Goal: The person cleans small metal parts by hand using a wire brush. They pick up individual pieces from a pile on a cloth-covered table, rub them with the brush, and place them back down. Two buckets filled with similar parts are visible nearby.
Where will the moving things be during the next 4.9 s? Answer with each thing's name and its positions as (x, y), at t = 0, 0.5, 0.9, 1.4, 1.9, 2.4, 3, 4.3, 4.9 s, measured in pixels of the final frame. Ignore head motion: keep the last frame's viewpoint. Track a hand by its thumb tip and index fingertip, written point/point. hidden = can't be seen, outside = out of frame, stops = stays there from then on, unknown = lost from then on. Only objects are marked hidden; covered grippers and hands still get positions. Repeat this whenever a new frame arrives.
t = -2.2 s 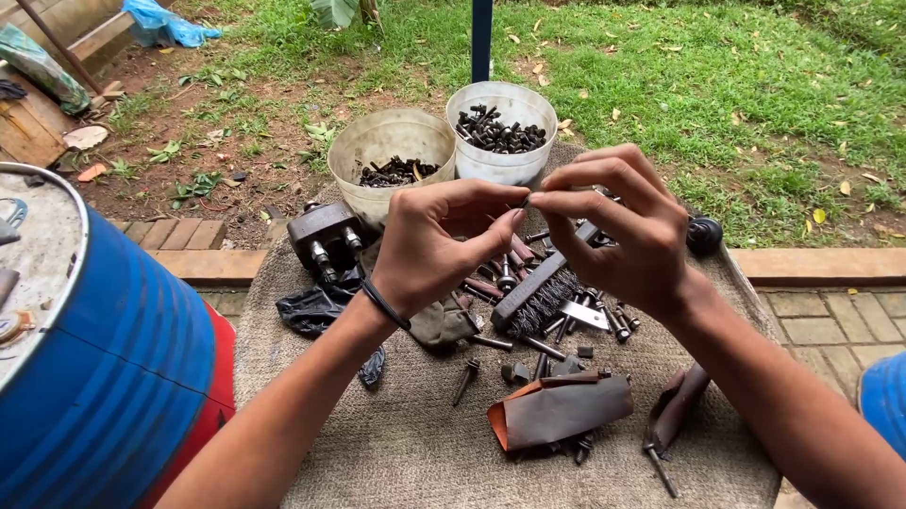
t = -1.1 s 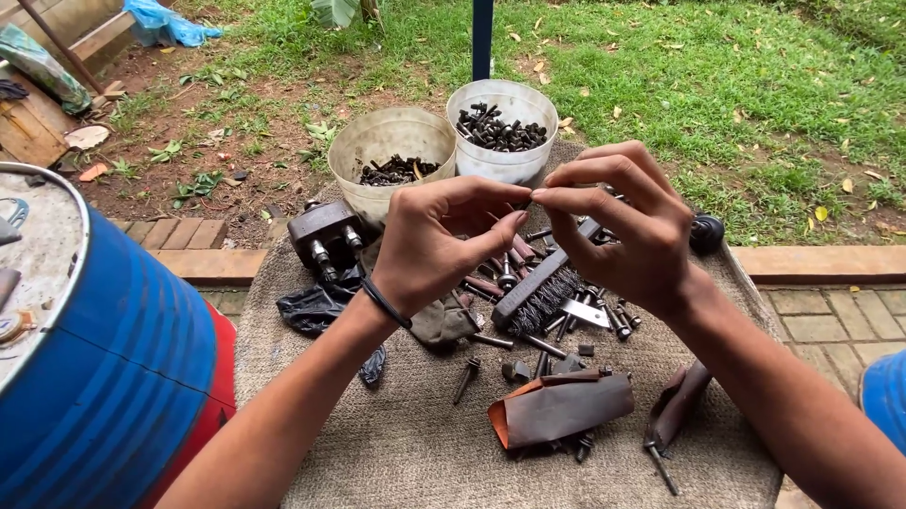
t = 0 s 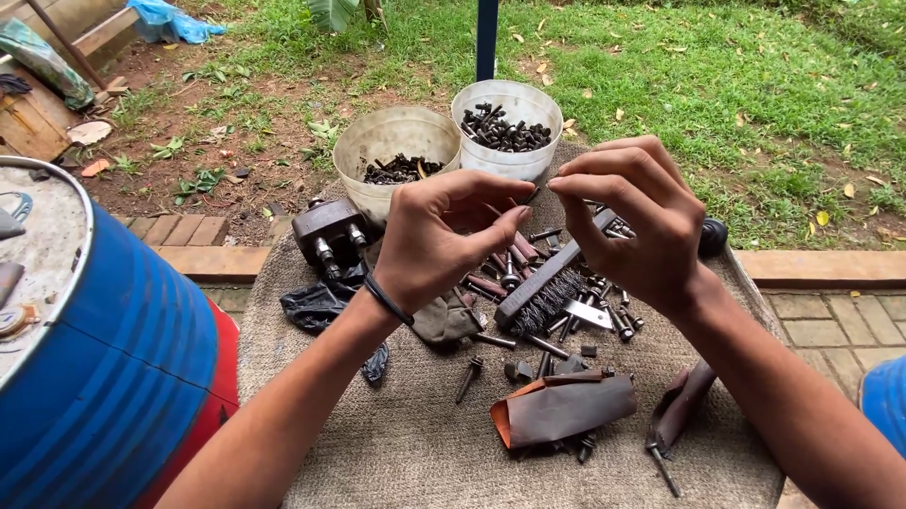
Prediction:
right hand: (565, 180)/(553, 189) (555, 187)/(543, 198) (564, 184)/(549, 195) (562, 187)/(547, 198) stops

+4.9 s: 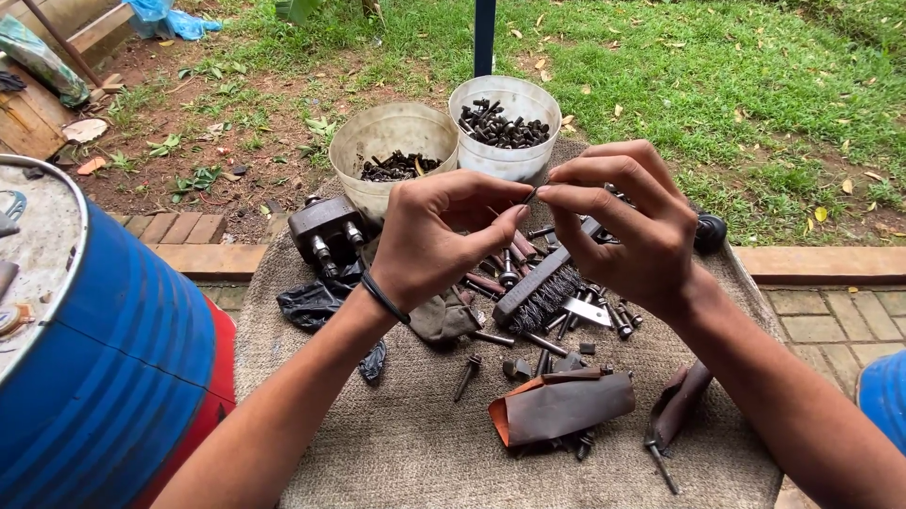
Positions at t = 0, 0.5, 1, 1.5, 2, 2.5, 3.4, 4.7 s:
right hand: (556, 184)/(541, 198) (558, 184)/(545, 198) (564, 180)/(550, 192) (556, 184)/(543, 198) (557, 181)/(547, 193) (558, 185)/(545, 197) (556, 188)/(543, 203) (549, 203)/(544, 207)

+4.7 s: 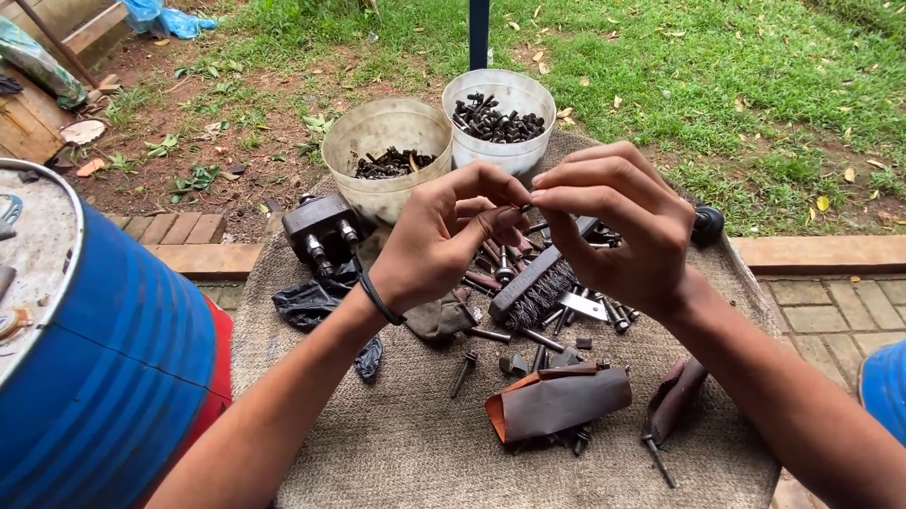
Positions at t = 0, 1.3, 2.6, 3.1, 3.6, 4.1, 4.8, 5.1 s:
right hand: (541, 199)/(536, 203) (540, 200)/(536, 204) (537, 204)/(531, 209) (552, 174)/(541, 165) (533, 205)/(517, 181) (528, 211)/(513, 192) (523, 218)/(510, 201) (529, 222)/(510, 198)

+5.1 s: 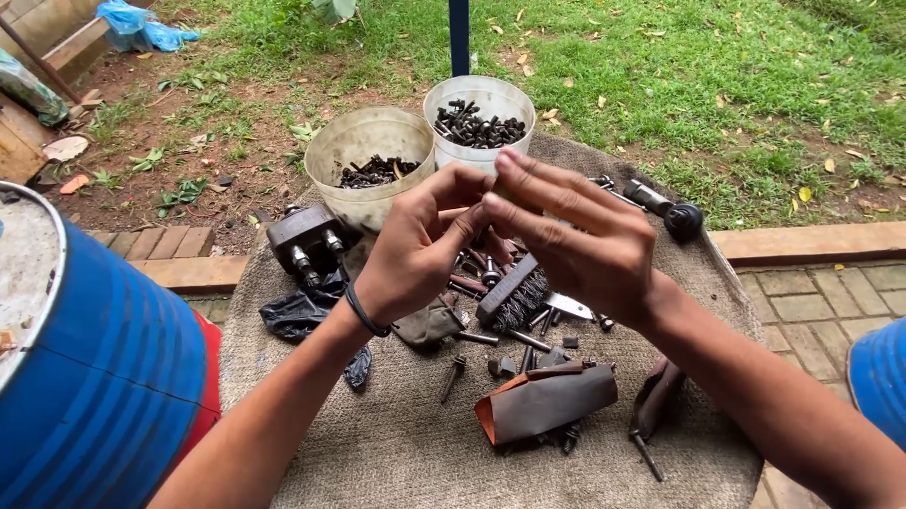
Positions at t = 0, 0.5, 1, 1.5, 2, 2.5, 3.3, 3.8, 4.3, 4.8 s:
thin dark metal bolt: hidden (496, 200) (499, 224) hidden hidden hidden hidden hidden hidden hidden
small dark scraping tool: hidden hidden (536, 148) (540, 169) (539, 175) (536, 177) (523, 177) (515, 182) (523, 176) (545, 158)
left hand: (499, 211)/(508, 200) (492, 209)/(500, 198) (508, 236)/(510, 222) (498, 257)/(508, 252) (531, 324)/(553, 323) (574, 301)/(581, 299) (497, 205)/(491, 189) (488, 196)/(490, 186) (454, 169)/(449, 164) (502, 207)/(491, 193)
right hand: (511, 225)/(490, 203) (523, 176)/(511, 160) (543, 156)/(531, 138) (543, 168)/(529, 151) (542, 167)/(526, 156) (542, 168)/(522, 160) (533, 173)/(516, 157) (522, 185)/(505, 181) (527, 175)/(512, 167) (539, 165)/(531, 133)

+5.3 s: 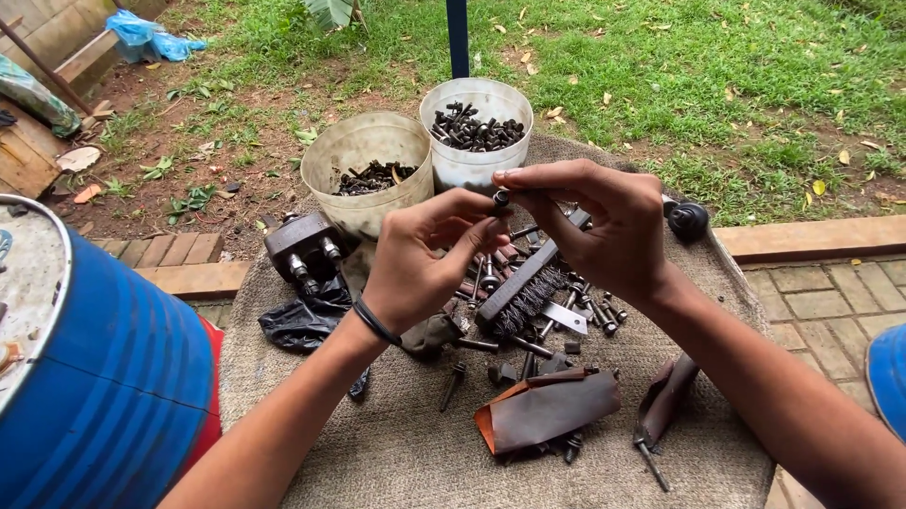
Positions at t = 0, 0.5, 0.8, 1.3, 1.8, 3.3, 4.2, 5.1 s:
small dark scraping tool: (535, 194) (510, 196) (512, 201) hidden hidden hidden hidden hidden
left hand: (499, 221)/(509, 211) (496, 210)/(495, 190) (499, 213)/(502, 197) (488, 206)/(496, 191) (489, 208)/(498, 195) (495, 212)/(501, 198) (495, 215)/(498, 205) (496, 227)/(495, 207)
right hand: (511, 191)/(504, 178) (507, 198)/(502, 194) (513, 198)/(501, 197) (525, 196)/(508, 182) (507, 216)/(482, 213) (519, 211)/(487, 213) (518, 219)/(479, 221) (518, 234)/(479, 218)

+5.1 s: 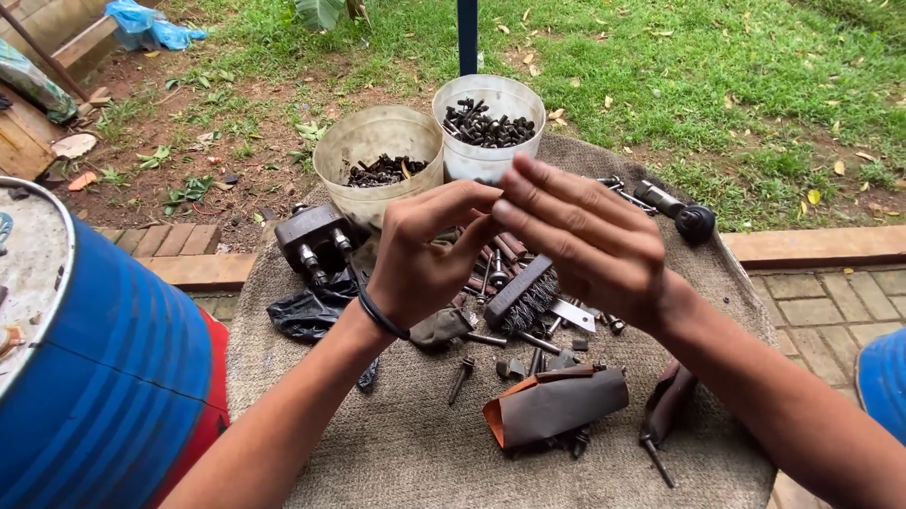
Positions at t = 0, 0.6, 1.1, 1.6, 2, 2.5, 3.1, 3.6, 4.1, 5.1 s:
left hand: (512, 222)/(512, 202) (508, 215)/(514, 205) (503, 216)/(497, 208) (504, 214)/(505, 201) (497, 210)/(508, 203) (503, 215)/(508, 204) (498, 213)/(508, 200) (505, 212)/(511, 202) (498, 213)/(506, 204) (511, 218)/(512, 204)
right hand: (537, 228)/(499, 211) (539, 218)/(505, 199) (536, 246)/(483, 226) (539, 227)/(500, 214) (545, 257)/(490, 229) (539, 228)/(499, 215) (537, 239)/(495, 221) (556, 220)/(508, 198) (532, 263)/(485, 240) (551, 227)/(509, 205)

